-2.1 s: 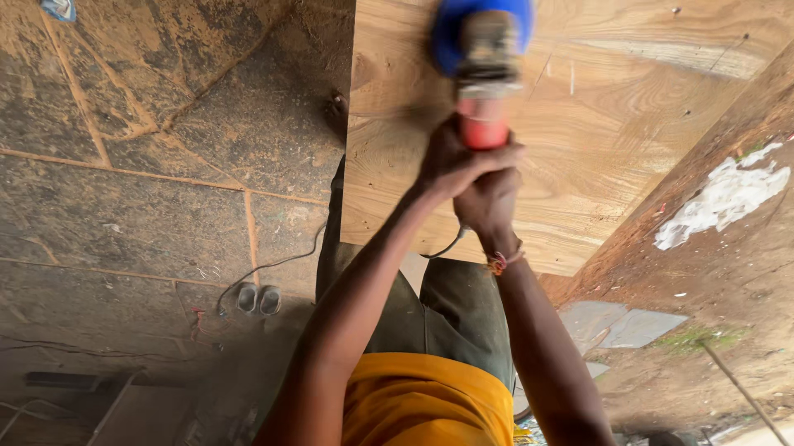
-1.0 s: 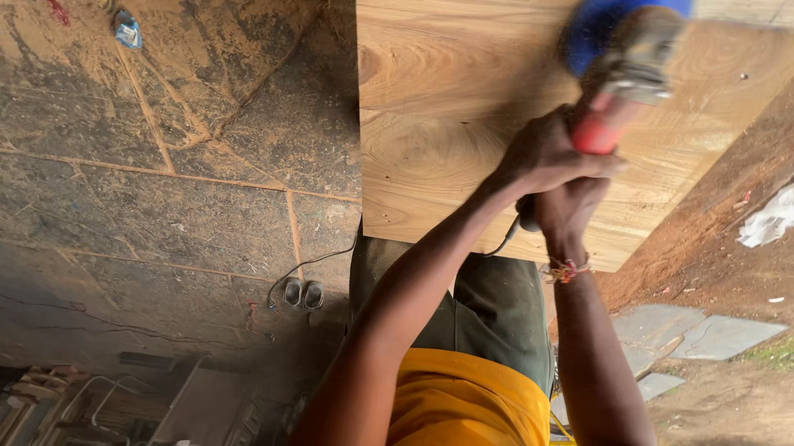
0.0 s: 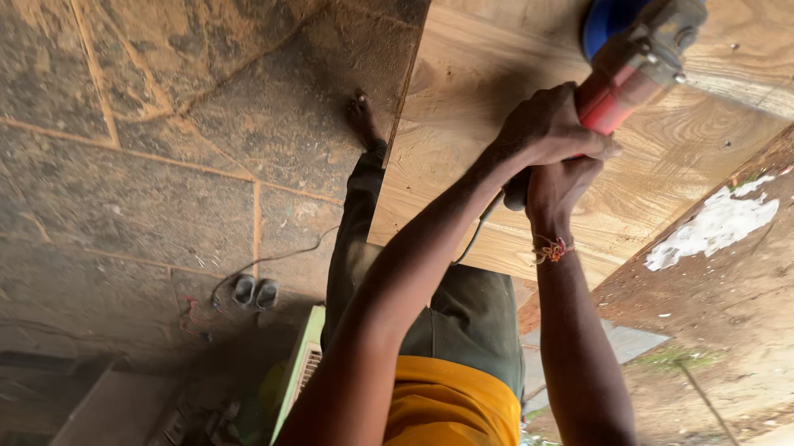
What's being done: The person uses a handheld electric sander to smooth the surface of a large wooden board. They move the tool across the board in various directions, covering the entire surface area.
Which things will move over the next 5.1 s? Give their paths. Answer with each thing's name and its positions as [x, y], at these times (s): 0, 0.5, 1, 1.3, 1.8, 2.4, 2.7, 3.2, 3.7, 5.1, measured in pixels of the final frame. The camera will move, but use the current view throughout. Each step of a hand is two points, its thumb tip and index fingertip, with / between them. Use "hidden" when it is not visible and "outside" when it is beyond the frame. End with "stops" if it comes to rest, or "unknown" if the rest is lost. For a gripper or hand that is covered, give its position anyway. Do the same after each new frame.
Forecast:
red electric sander with blue disc: [638, 68] [553, 26] [525, 15] [467, 102] [527, 39] [693, 103] [731, 118] [463, 48] [668, 105] [708, 159]
left hand: [614, 150]/[588, 115] [571, 118]/[553, 97] [551, 103]/[532, 90] [508, 162]/[495, 150] [562, 120]/[543, 104] [684, 179]/[660, 158] [695, 189]/[666, 162] [529, 107]/[515, 90] [682, 181]/[651, 161] [711, 224]/[688, 207]
right hand: [555, 127]/[583, 123] [498, 110]/[534, 92] [475, 108]/[509, 84] [452, 170]/[481, 137] [479, 116]/[509, 103] [613, 152]/[637, 150] [647, 159]/[666, 158] [472, 140]/[508, 88] [608, 159]/[640, 146] [647, 201]/[674, 193]

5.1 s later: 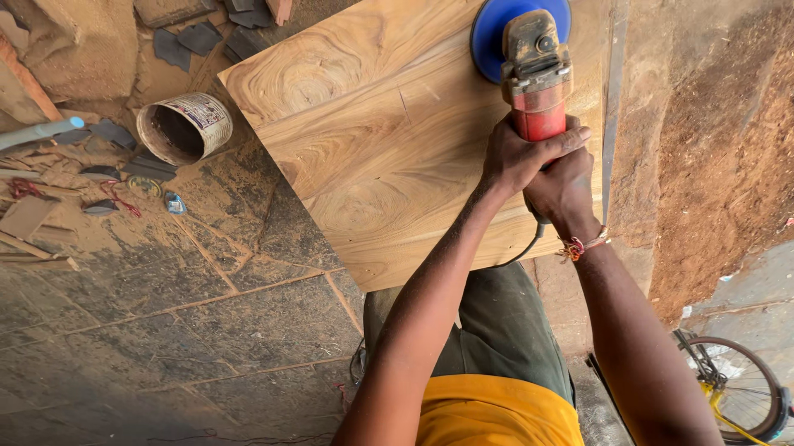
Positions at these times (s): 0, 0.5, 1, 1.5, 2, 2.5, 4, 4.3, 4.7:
red electric sander with blue disc: [537, 82] [559, 81] [432, 22] [578, 32] [583, 122] [441, 71] [498, 25] [461, 59] [429, 121]
left hand: [584, 135]/[568, 129] [572, 157]/[557, 144] [488, 80]/[483, 75] [602, 107]/[582, 95] [581, 191]/[573, 177] [495, 120]/[492, 111] [529, 96]/[512, 87] [494, 125]/[483, 116] [487, 158]/[478, 145]
right hand: [513, 150]/[543, 126] [504, 158]/[529, 139] [442, 111]/[468, 74] [533, 114]/[556, 99] [526, 182]/[546, 175] [458, 146]/[483, 107] [462, 107]/[492, 93] [436, 142]/[463, 119] [450, 188]/[467, 164]

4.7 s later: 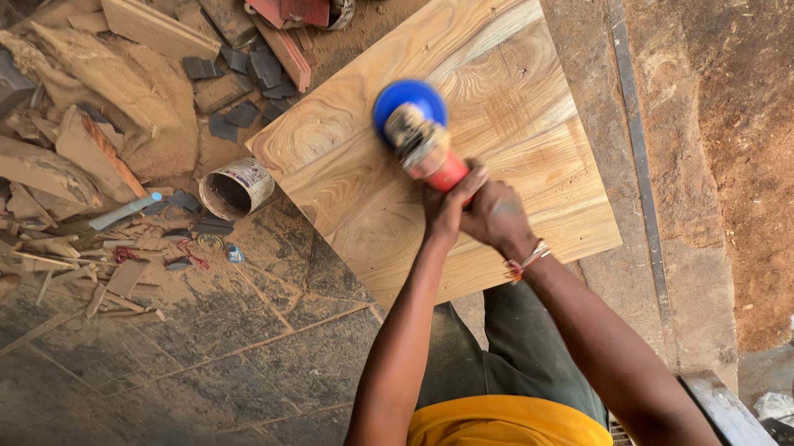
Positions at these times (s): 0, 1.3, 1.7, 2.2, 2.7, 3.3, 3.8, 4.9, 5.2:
red electric sander with blue disc: [422, 147] [489, 110] [573, 95] [486, 61] [602, 198] [621, 251] [528, 162] [511, 230] [397, 249]
left hand: [480, 174]/[472, 162] [541, 155]/[534, 145] [601, 160]/[584, 149] [545, 142]/[537, 128] [611, 257]/[593, 241] [616, 303]/[603, 277] [561, 216]/[551, 205] [536, 290]/[527, 275] [451, 260]/[443, 245]
right hand: [452, 206]/[468, 181] [497, 177]/[518, 149] [533, 162]/[565, 145] [478, 148]/[502, 133] [555, 243]/[578, 232] [573, 276]/[585, 272] [519, 226]/[535, 211] [486, 288]/[509, 268] [435, 289]/[442, 248]

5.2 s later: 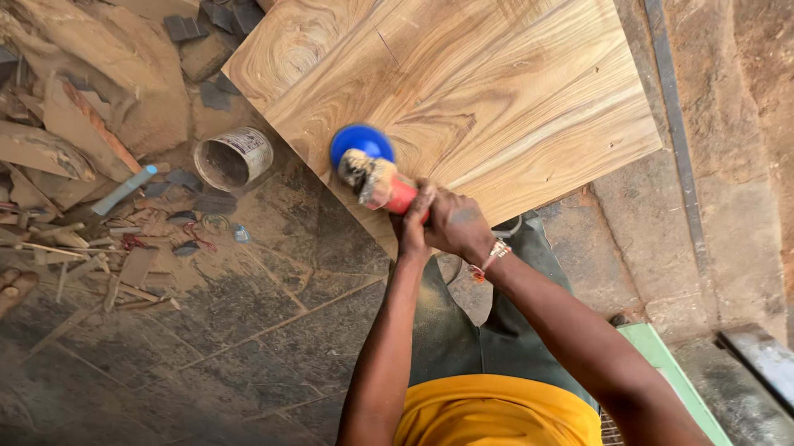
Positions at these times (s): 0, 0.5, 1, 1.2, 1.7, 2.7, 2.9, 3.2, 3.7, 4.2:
red electric sander with blue disc: [375, 181] [535, 113] [487, 154] [348, 209] [451, 130] [344, 150] [416, 115] [515, 88] [577, 77] [386, 98]
left hand: [431, 188]/[425, 178] [580, 156]/[570, 149] [523, 203]/[512, 189] [391, 204]/[391, 199] [500, 161]/[499, 153] [392, 153]/[392, 147] [463, 137]/[465, 131] [557, 131]/[552, 120] [602, 141]/[579, 128] [437, 119]/[436, 112]
right hand: [417, 221]/[422, 176] [516, 173]/[544, 147] [472, 215]/[494, 188] [393, 236]/[386, 201] [455, 186]/[477, 158] [390, 190]/[391, 154] [429, 170]/[447, 144] [504, 159]/[530, 130] [526, 160]/[549, 145] [412, 157]/[423, 130]

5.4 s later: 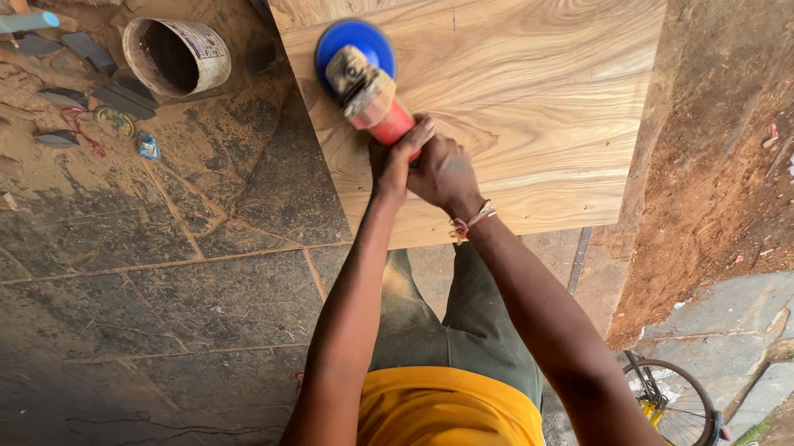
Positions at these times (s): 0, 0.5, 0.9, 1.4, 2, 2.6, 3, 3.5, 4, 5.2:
red electric sander with blue disc: [367, 98] [569, 92] [615, 75] [401, 44] [597, 51] [333, 79] [560, 38] [635, 62] [542, 68] [593, 122]
left hand: [429, 130]/[425, 124] [595, 149]/[579, 136] [607, 147]/[580, 132] [458, 85]/[454, 76] [615, 120]/[590, 105] [402, 102]/[399, 97] [586, 101]/[569, 93] [621, 135]/[596, 121] [577, 126]/[563, 118] [624, 179]/[607, 170]
right hand: [404, 158]/[415, 119] [529, 155]/[557, 142] [539, 144]/[564, 136] [417, 117]/[434, 102] [546, 120]/[574, 108] [377, 141]/[388, 118] [520, 107]/[544, 101] [548, 129]/[569, 121] [519, 135]/[542, 115] [563, 180]/[591, 162]

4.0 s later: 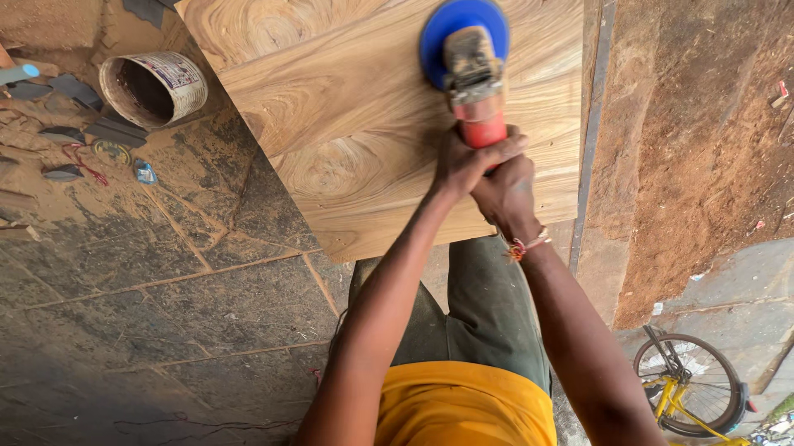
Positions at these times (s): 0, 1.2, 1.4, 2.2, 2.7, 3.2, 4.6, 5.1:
red electric sander with blue disc: [476, 90] [541, 136] [587, 129] [413, 37] outside [285, 102] [346, 69] [442, 25]
left hand: [517, 146]/[508, 135] [577, 192]/[564, 181] [615, 187]/[592, 176] [470, 82]/[468, 74] [586, 78]/[565, 71] [343, 123]/[345, 116] [391, 102]/[393, 96] [456, 102]/[445, 86]
right hand: [461, 159]/[485, 136] [517, 196]/[545, 175] [542, 186]/[568, 170] [428, 114]/[450, 94] [511, 82]/[540, 72] [327, 157]/[335, 124] [358, 135]/[379, 109] [413, 112]/[441, 93]

